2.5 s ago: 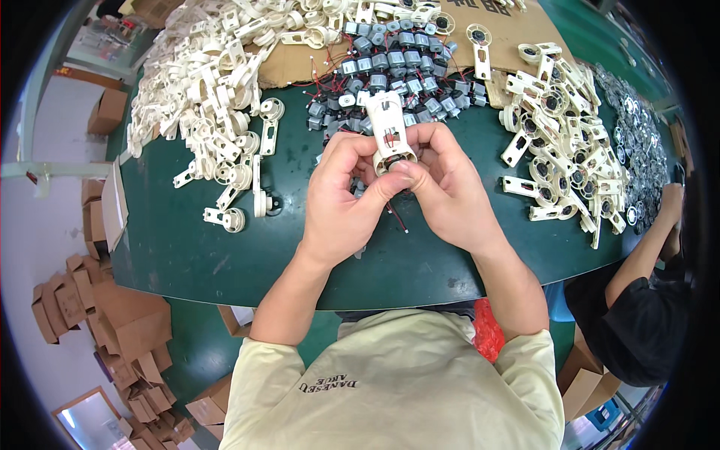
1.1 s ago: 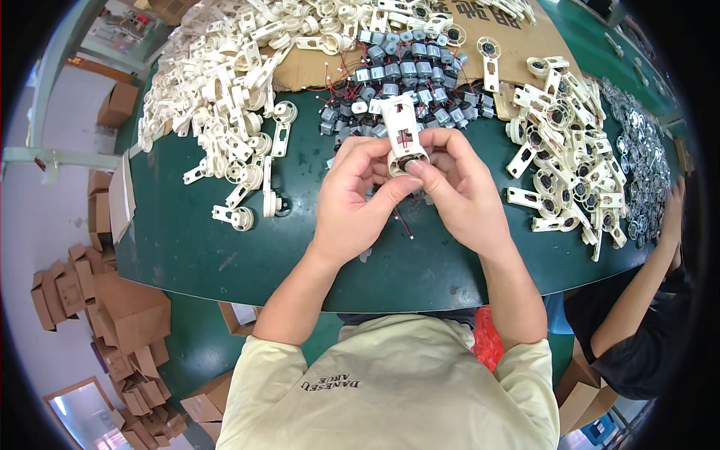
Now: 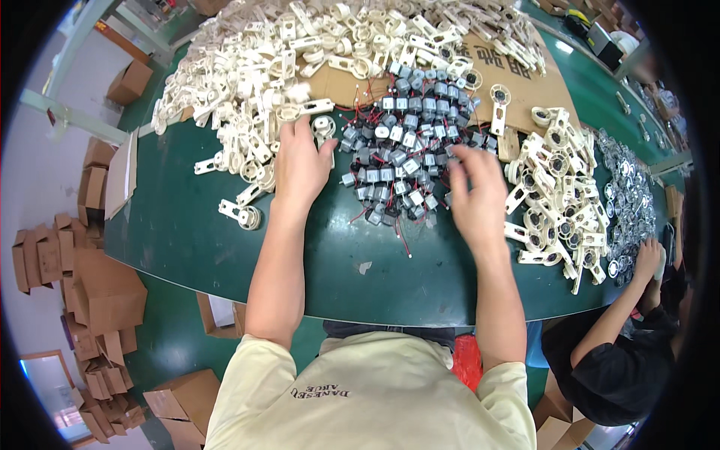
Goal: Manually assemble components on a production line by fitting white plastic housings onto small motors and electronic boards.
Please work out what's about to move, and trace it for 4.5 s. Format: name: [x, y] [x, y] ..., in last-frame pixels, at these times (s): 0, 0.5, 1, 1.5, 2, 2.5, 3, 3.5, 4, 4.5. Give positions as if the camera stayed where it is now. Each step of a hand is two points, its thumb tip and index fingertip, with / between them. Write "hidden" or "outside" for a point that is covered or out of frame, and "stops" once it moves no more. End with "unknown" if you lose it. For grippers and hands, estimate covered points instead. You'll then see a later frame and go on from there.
white plastic housing: hidden hidden [328, 117] [394, 155] [384, 142] [414, 161] [414, 171] [412, 165] [409, 164] [406, 165]
small grey motor with wires: hidden [413, 167] [467, 169] [421, 198] [416, 207] [428, 196] [426, 194] [424, 190] [411, 191] [404, 191]
left hand: [330, 140]/[309, 118] [333, 145]/[328, 125] [310, 132]/[312, 121] [384, 169]/[387, 150] [369, 157]/[385, 140] [408, 195]/[408, 159] [416, 214]/[414, 180] [407, 202]/[408, 169] [407, 199]/[408, 171] [405, 192]/[410, 172]
right hand: [456, 164]/[458, 152] [408, 181]/[415, 159] [461, 174]/[460, 153] [415, 209]/[418, 178] [404, 216]/[407, 187] [418, 198]/[425, 180] [426, 204]/[427, 183] [426, 204]/[430, 183] [418, 202]/[422, 184] [420, 203]/[423, 175]

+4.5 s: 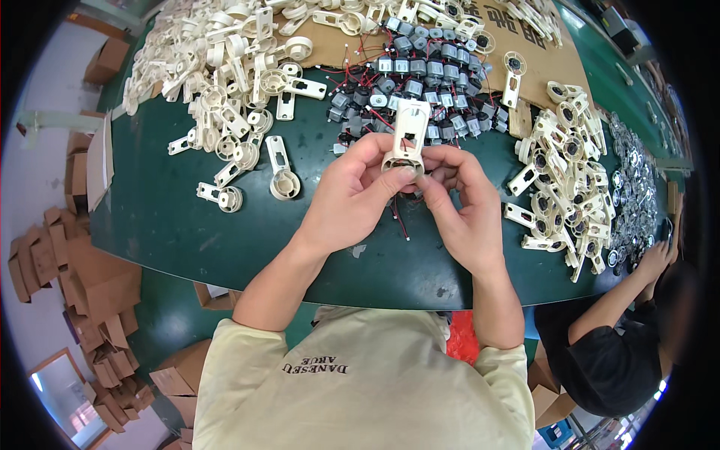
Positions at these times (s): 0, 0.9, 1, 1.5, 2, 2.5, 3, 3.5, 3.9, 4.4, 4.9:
white plastic housing: [407, 141] [427, 143] [435, 148] [426, 148] [548, 107] hidden hidden hidden hidden hidden hidden
small grey motor with wires: [404, 171] [423, 171] [423, 171] [420, 173] [542, 121] hidden hidden hidden hidden hidden hidden
white plastic housing: [281, 170] [281, 170] [281, 170] [281, 170] [301, 143] [327, 110] [394, 118] [391, 123] [410, 133] [411, 134] [425, 137]
small grey motor with wires: hidden hidden hidden hidden [465, 172] [468, 176] [463, 186] [443, 180] [445, 182] [454, 172] [438, 173]
left hand: [405, 172]/[411, 148] [419, 184]/[420, 152] [420, 186]/[423, 154] [422, 186]/[409, 158] [310, 168]/[291, 157] [349, 134]/[344, 129] [384, 141]/[403, 122] [392, 151]/[399, 117] [415, 172]/[411, 128] [412, 170]/[408, 141] [418, 179]/[413, 150]
right hand: [421, 184]/[427, 153] [429, 169]/[430, 155] [429, 169]/[429, 154] [424, 174]/[426, 153] [540, 132]/[557, 123] [467, 185]/[468, 164] [467, 194]/[465, 161] [442, 185]/[443, 163] [440, 185]/[438, 165] [444, 178]/[452, 158] [436, 186]/[444, 164]

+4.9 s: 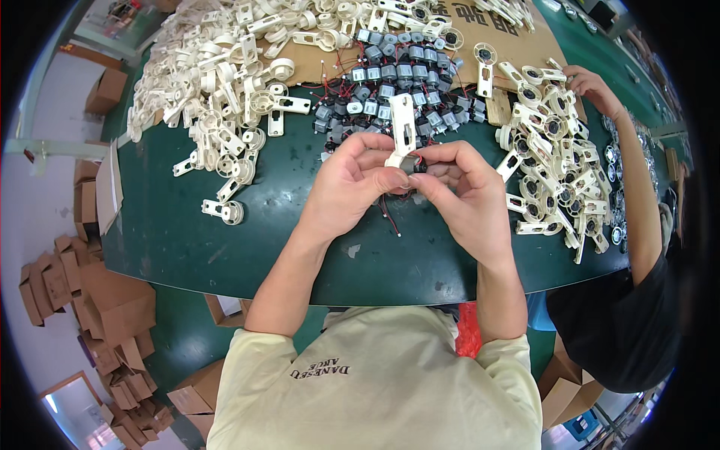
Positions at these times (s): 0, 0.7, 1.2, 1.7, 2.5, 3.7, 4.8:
white plastic housing: [403, 135] [388, 140] [391, 138] [414, 137] [405, 132] hidden hidden
small grey motor with wires: [413, 165] [395, 167] [396, 168] [415, 165] [411, 160] hidden hidden
small grey motor with wires: hidden hidden hidden hidden hidden [441, 170] [409, 169]
left hand: [399, 175]/[394, 149] [395, 172]/[397, 145] [399, 169]/[402, 140] [411, 181]/[409, 152] [404, 174]/[400, 144] [244, 101]/[237, 95] [338, 136]/[362, 117]
right hand: [416, 179]/[421, 158] [412, 174]/[414, 150] [412, 170]/[415, 149] [418, 158]/[417, 147] [414, 159]/[410, 137] [435, 179]/[442, 158] [404, 184]/[412, 156]

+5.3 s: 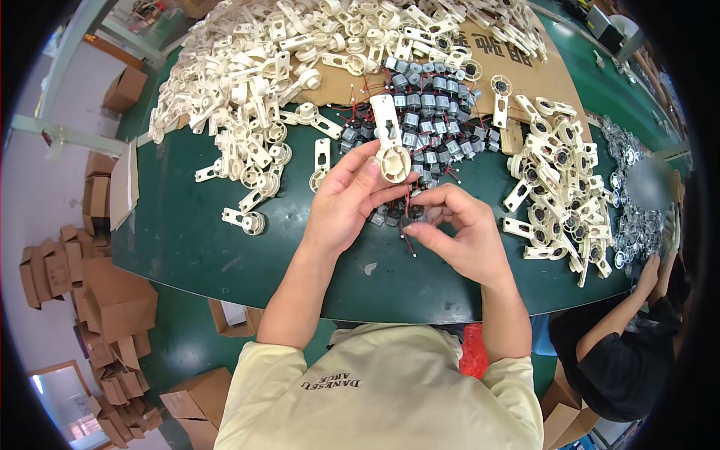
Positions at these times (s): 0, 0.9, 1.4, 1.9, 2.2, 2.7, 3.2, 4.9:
white plastic housing: [389, 139] [401, 149] [414, 174] [394, 170] [397, 162] [407, 174] [411, 181] [424, 162]
small grey motor with wires: [412, 218] [412, 213] [430, 194] [413, 188] [407, 188] [406, 197] [407, 204] [427, 188]
left hand: [370, 162]/[384, 140] [375, 170]/[392, 148] [406, 205]/[415, 174] [410, 192]/[410, 160] [409, 198]/[409, 163] [415, 211]/[417, 171] [410, 207]/[412, 180] [421, 205]/[417, 173]
right hand: [410, 230]/[418, 205] [409, 226]/[416, 202] [426, 209]/[432, 190] [419, 205]/[421, 179] [422, 204]/[426, 180] [422, 207]/[426, 186] [421, 209]/[424, 193] [430, 195]/[429, 172]

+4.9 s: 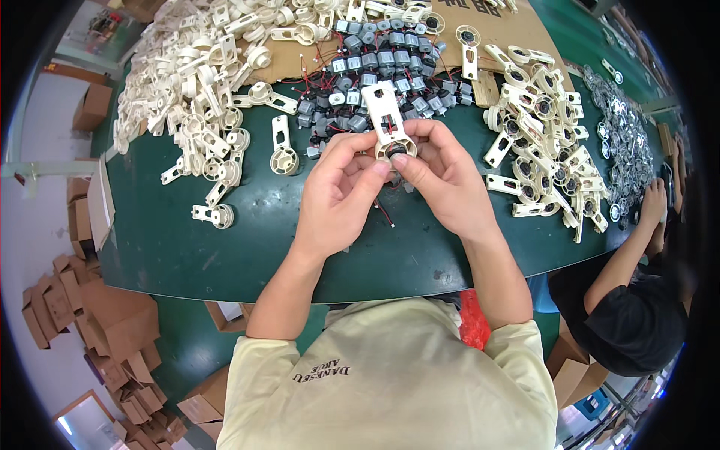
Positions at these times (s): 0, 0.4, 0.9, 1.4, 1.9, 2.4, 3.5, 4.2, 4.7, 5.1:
white plastic housing: [388, 124] [394, 138] hidden hidden hidden hidden hidden hidden hidden hidden
small grey motor with wires: [396, 151] [395, 165] hidden hidden hidden hidden hidden hidden hidden hidden
white plastic housing: [282, 146] [282, 146] [279, 139] [317, 120] [332, 110] [343, 114] [342, 129] [367, 129] [351, 130] [385, 119]
small grey motor with wires: hidden hidden hidden [382, 143] [394, 170] [388, 177] [417, 151] [404, 152] [376, 156] [393, 148]
left hand: [391, 170]/[383, 136] [400, 178]/[381, 158] [301, 153]/[272, 151] [298, 121]/[323, 116] [331, 135]/[343, 112] [340, 139]/[353, 114] [341, 158]/[327, 123] [354, 159]/[356, 138] [352, 166]/[353, 137] [385, 159]/[385, 132]
right hand: [399, 159]/[396, 134] [396, 168]/[397, 145] [469, 110]/[476, 95] [376, 143]/[376, 118] [404, 165]/[403, 138] [386, 174]/[388, 147] [390, 167]/[395, 138] [384, 169]/[388, 149] [374, 168]/[374, 149] [410, 145]/[405, 138]

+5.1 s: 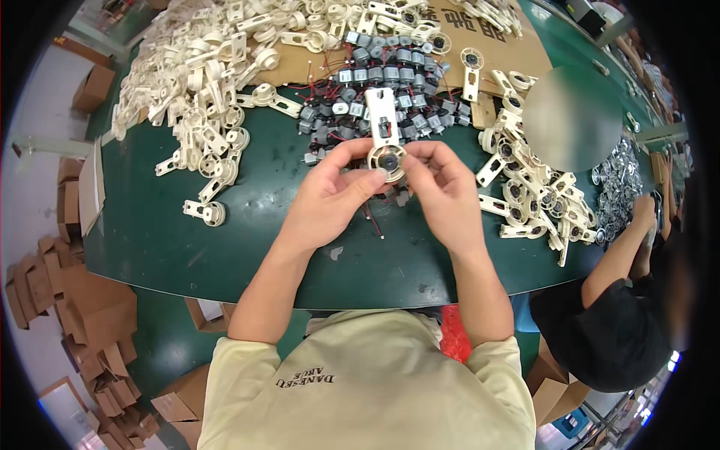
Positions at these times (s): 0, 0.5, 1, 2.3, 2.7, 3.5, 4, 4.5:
white plastic housing: [384, 134] [394, 148] [390, 140] [474, 114] stops
small grey motor with wires: [388, 162] [391, 163] [393, 165] [495, 117] stops
white plastic housing: [277, 101] [277, 101] [277, 101] [259, 85] [260, 105] [275, 90] [276, 95] [304, 104]
small grey motor with wires: hidden hidden hidden hidden hidden hidden [370, 113] [412, 139]
left hand: [379, 173]/[381, 146] [391, 184]/[391, 157] [390, 182]/[387, 156] [266, 109]/[251, 100] [273, 121]/[270, 116] [296, 112]/[281, 98] [284, 106]/[290, 100] [293, 114]/[316, 105]
right hand: [405, 161]/[399, 153] [401, 164]/[404, 158] [395, 163]/[397, 149] [414, 140]/[417, 118] [358, 122]/[371, 97] [470, 99]/[486, 78] [364, 124]/[381, 106] [421, 142]/[407, 122]

